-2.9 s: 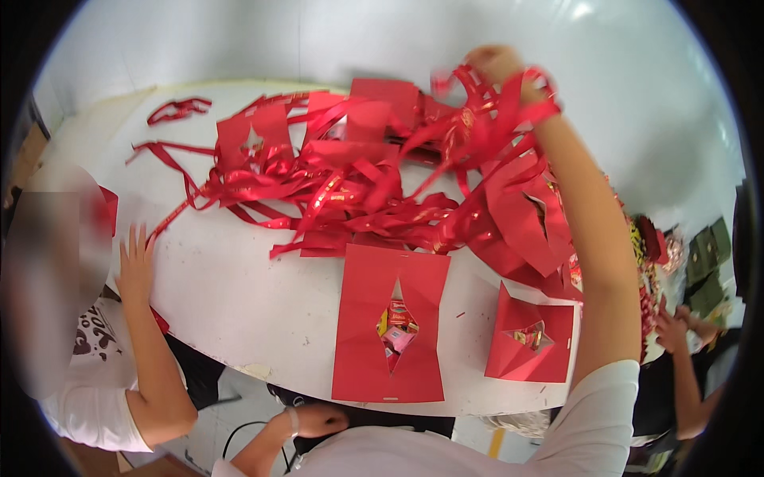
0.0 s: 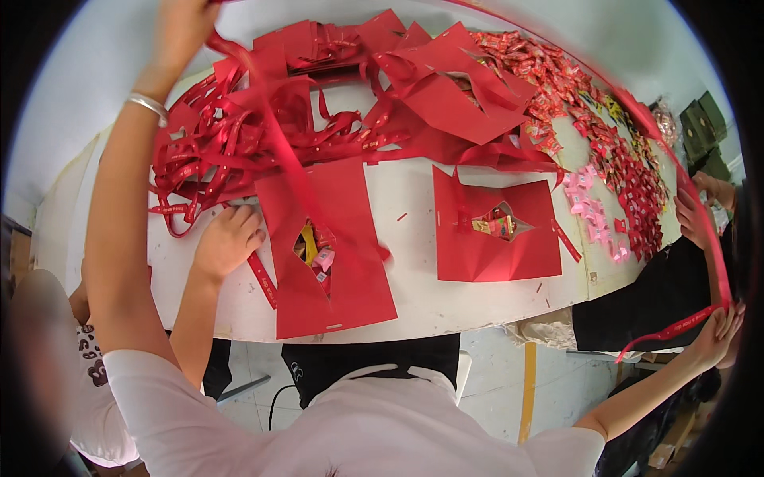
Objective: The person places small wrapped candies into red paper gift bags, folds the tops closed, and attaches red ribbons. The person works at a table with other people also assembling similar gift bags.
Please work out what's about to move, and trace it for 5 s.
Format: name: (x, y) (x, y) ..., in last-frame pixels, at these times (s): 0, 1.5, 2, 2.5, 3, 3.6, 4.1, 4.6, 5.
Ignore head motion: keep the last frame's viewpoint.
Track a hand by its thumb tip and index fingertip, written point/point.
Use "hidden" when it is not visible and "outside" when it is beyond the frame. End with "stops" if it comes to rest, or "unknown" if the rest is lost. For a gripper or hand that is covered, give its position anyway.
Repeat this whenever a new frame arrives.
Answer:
red paper gift bag with candies: (325, 248) (325, 248) (325, 248) (325, 248) (316, 246) (329, 269) (329, 280) (325, 285) (327, 291)
red ribbon with gold lettering: (585, 66) (353, 263) (315, 286) (417, 258) (401, 238) (415, 309) (402, 253) (401, 246) (331, 274)
left hand: outside (284, 251)/(291, 242) (371, 280)/(398, 270) (361, 357)/(382, 305) (318, 313)/(315, 305) (313, 276)/(309, 253) (320, 304)/(313, 265) (316, 310)/(312, 277) (314, 305)/(311, 266)

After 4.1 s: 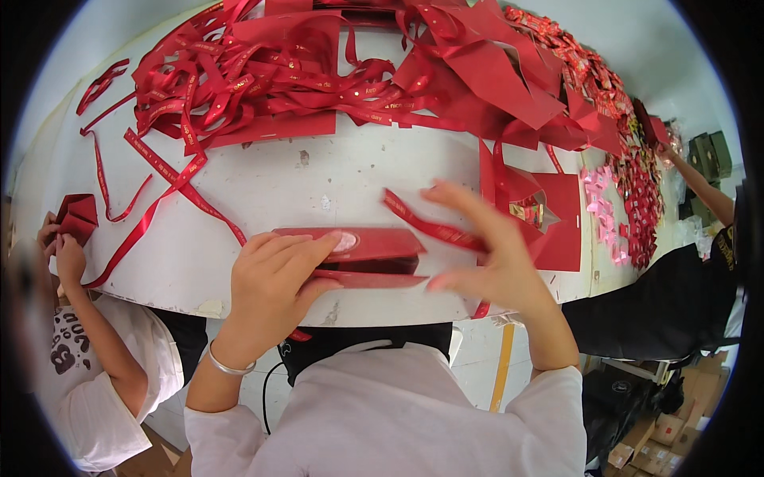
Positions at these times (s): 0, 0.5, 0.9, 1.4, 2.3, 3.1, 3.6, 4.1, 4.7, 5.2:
red paper gift bag with candies: (352, 256) (345, 263) (350, 271) (314, 256) (346, 277) (341, 282) stops
red ribbon with gold lettering: (442, 231) (452, 226) (360, 252) (317, 296) (383, 248) (367, 251) (343, 274) (345, 267) stops
left hand: (334, 283)/(333, 237) (328, 291)/(329, 251) (326, 285)/(330, 238) (314, 287)/(327, 269) (325, 304)/(322, 273) (316, 307)/(306, 308) stops
right hand: (412, 273)/(415, 215) (455, 199)/(437, 181) (385, 228)/(360, 227) (350, 305)/(336, 269) (366, 262)/(369, 266) (358, 270)/(361, 272) stops

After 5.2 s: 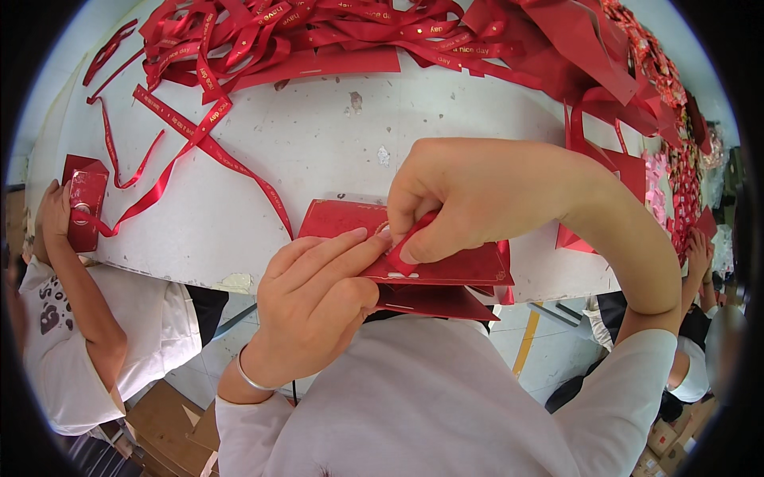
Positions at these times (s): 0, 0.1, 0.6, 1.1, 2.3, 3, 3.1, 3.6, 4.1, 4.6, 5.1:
red paper gift bag with candies: (396, 259) (395, 258) (398, 260) (401, 257) (418, 259) (420, 258) (422, 254) (436, 256) (418, 266) stops
red ribbon with gold lettering: (408, 241) (407, 238) (412, 235) (414, 227) (436, 187) (429, 182) (508, 256) (437, 189) (426, 201) (427, 205) (496, 241)
left hand: (369, 287)/(357, 293) (370, 288)/(357, 293) (368, 288)/(358, 293) (378, 296)/(364, 286) (393, 243)/(393, 221) (379, 212)/(372, 196) (377, 212)/(376, 197) (410, 216)/(399, 203) (357, 184)/(340, 146) (393, 245)/(392, 224) (398, 232)/(388, 231)
right hand: (424, 251)/(431, 243) (424, 249)/(431, 241) (422, 253)/(427, 242) (422, 251)/(427, 239) (433, 209)/(442, 213) (428, 205)/(437, 186) (420, 202)/(432, 197) (430, 209)/(426, 213) (424, 215)/(421, 224) (425, 222)/(412, 213) (415, 209)/(399, 189)

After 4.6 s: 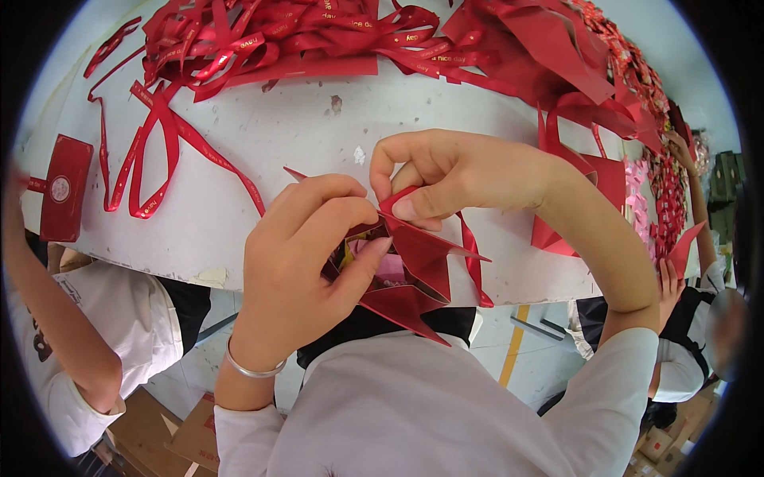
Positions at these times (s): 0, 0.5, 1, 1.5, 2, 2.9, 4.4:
red paper gift bag with candies: (389, 260) (391, 256) (357, 255) (328, 253) (339, 255) (347, 235) (367, 243)
red ribbon with gold lettering: (400, 200) (468, 235) (379, 254) (407, 210) (402, 236) (415, 212) (456, 222)
left hand: (366, 240)/(364, 216) (371, 228)/(361, 225) (377, 326)/(345, 293) (350, 337)/(312, 327) (321, 317)/(302, 348) (365, 337)/(329, 311) (366, 353)/(302, 314)
right hand: (397, 216)/(385, 209) (386, 203)/(373, 186) (409, 248)/(392, 228) (391, 291)/(390, 279) (379, 302)/(392, 291) (370, 304)/(342, 279) (368, 327)/(387, 323)

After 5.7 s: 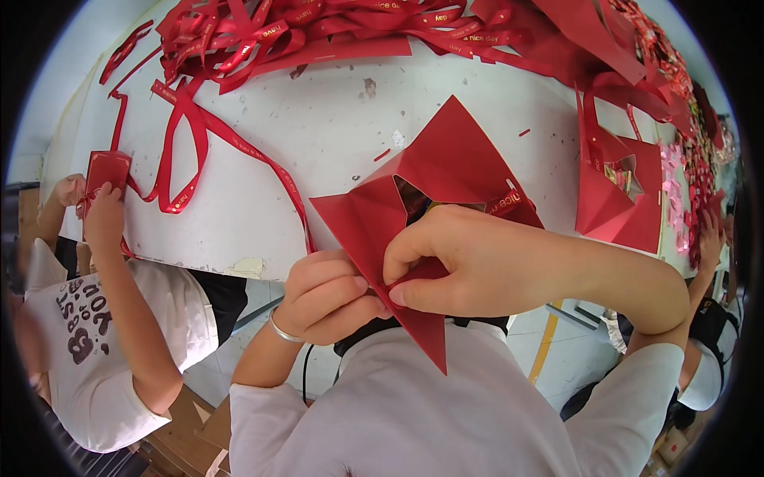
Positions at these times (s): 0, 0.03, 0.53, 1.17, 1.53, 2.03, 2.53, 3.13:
red paper gift bag with candies: (418, 209) (421, 208) (426, 185) (418, 215) (408, 223) (415, 217) (424, 256) (410, 258)
red ribbon with gold lettering: (504, 204) (506, 203) (415, 224) (526, 265) (517, 271) hidden outside (361, 33)
left hand: (382, 294)/(374, 294) (379, 295)/(372, 291) (299, 420)/(256, 418) (482, 138)/(456, 124) (462, 145)/(434, 132) (466, 140)/(452, 89) (492, 122)/(453, 120) outside/(271, 10)
right hand: (407, 295)/(407, 287) (409, 293)/(405, 282) (441, 283)/(465, 281) (506, 289)/(543, 258) (501, 289)/(505, 284) unknown

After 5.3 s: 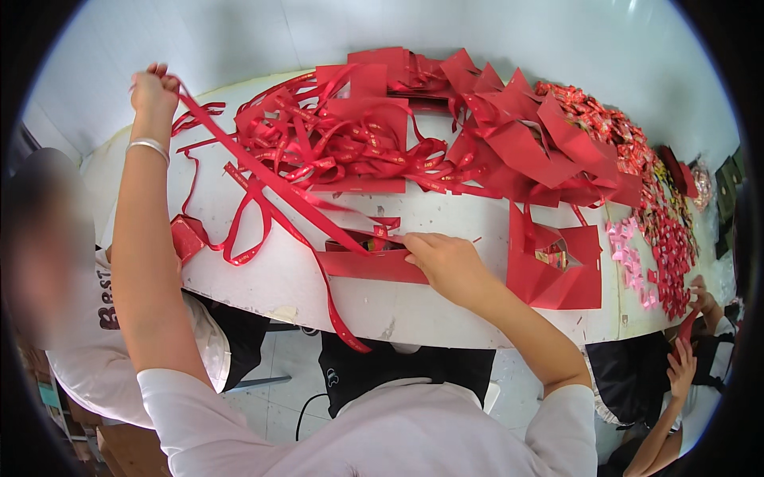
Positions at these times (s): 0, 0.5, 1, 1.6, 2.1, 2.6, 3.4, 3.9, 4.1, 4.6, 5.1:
red paper gift bag with candies: (376, 258) (369, 250) (377, 250) (358, 256) (356, 256) (362, 254) (361, 254) (364, 250) (376, 252) (382, 253) (382, 253)
red ribbon with gold lettering: (269, 179) (256, 199) (233, 244) (339, 311) (307, 309) (264, 265) (159, 125) (209, 63) (276, 80) (358, 79) (683, 111)
right hand: (413, 258)/(416, 248) (415, 256)/(405, 244) (420, 251)/(415, 242) (408, 250)/(406, 239) (408, 251)/(404, 238) (407, 252)/(400, 241) (407, 251)/(405, 243) (406, 256)/(401, 239) (415, 263)/(413, 242) (479, 99)/(464, 50) unknown

